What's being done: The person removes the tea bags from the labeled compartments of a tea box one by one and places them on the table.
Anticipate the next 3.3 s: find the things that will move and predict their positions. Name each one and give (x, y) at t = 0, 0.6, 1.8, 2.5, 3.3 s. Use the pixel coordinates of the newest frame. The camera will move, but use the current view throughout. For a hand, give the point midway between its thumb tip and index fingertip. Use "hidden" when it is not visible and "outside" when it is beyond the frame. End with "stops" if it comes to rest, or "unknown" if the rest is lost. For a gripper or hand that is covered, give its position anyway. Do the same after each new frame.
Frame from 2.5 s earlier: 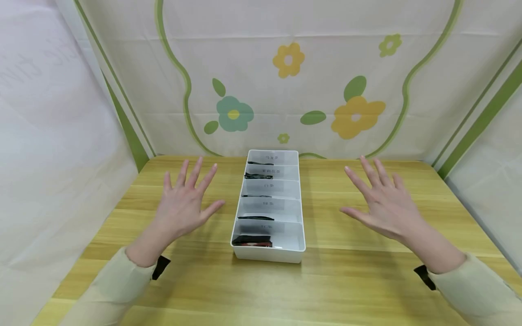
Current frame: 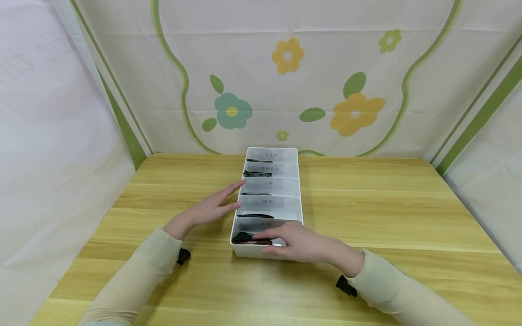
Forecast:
red and black tea bag: hidden (254, 240) (255, 238) (259, 232) (283, 211)
right hand: (257, 247) (259, 244) (258, 238) (266, 233) (289, 208)

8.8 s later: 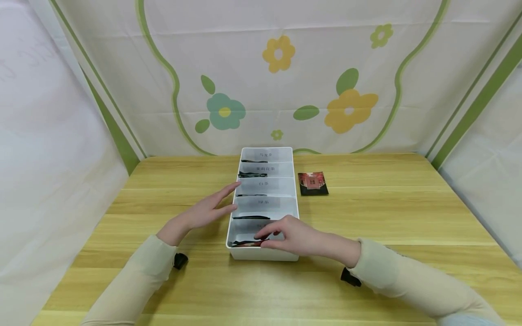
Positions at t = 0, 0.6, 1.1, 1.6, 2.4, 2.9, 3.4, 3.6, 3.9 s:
red and black tea bag: hidden (252, 243) (252, 242) (250, 242) (254, 241) (259, 235) (272, 221) (279, 212) (296, 201)
right hand: (257, 247) (258, 249) (257, 246) (258, 249) (259, 244) (263, 233) (278, 216) (287, 207) (305, 191)

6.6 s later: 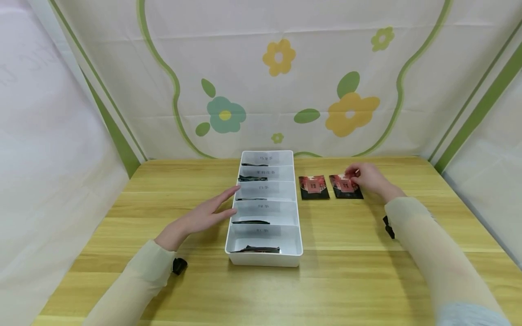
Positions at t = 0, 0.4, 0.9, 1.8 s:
right hand: (350, 177) (350, 178) (351, 176) (314, 205)

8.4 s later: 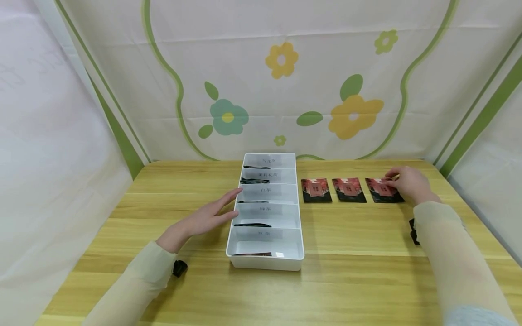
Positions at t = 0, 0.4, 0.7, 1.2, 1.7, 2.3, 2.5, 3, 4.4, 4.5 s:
red and black tea bag: (254, 254) (254, 254) (254, 254) (254, 254) (254, 254) (254, 254) (254, 254) (253, 254) (274, 239) (284, 235)
right hand: (388, 180) (389, 179) (384, 175) (354, 183) (306, 208) (263, 255) (259, 259) (257, 262) (284, 232) (294, 227)

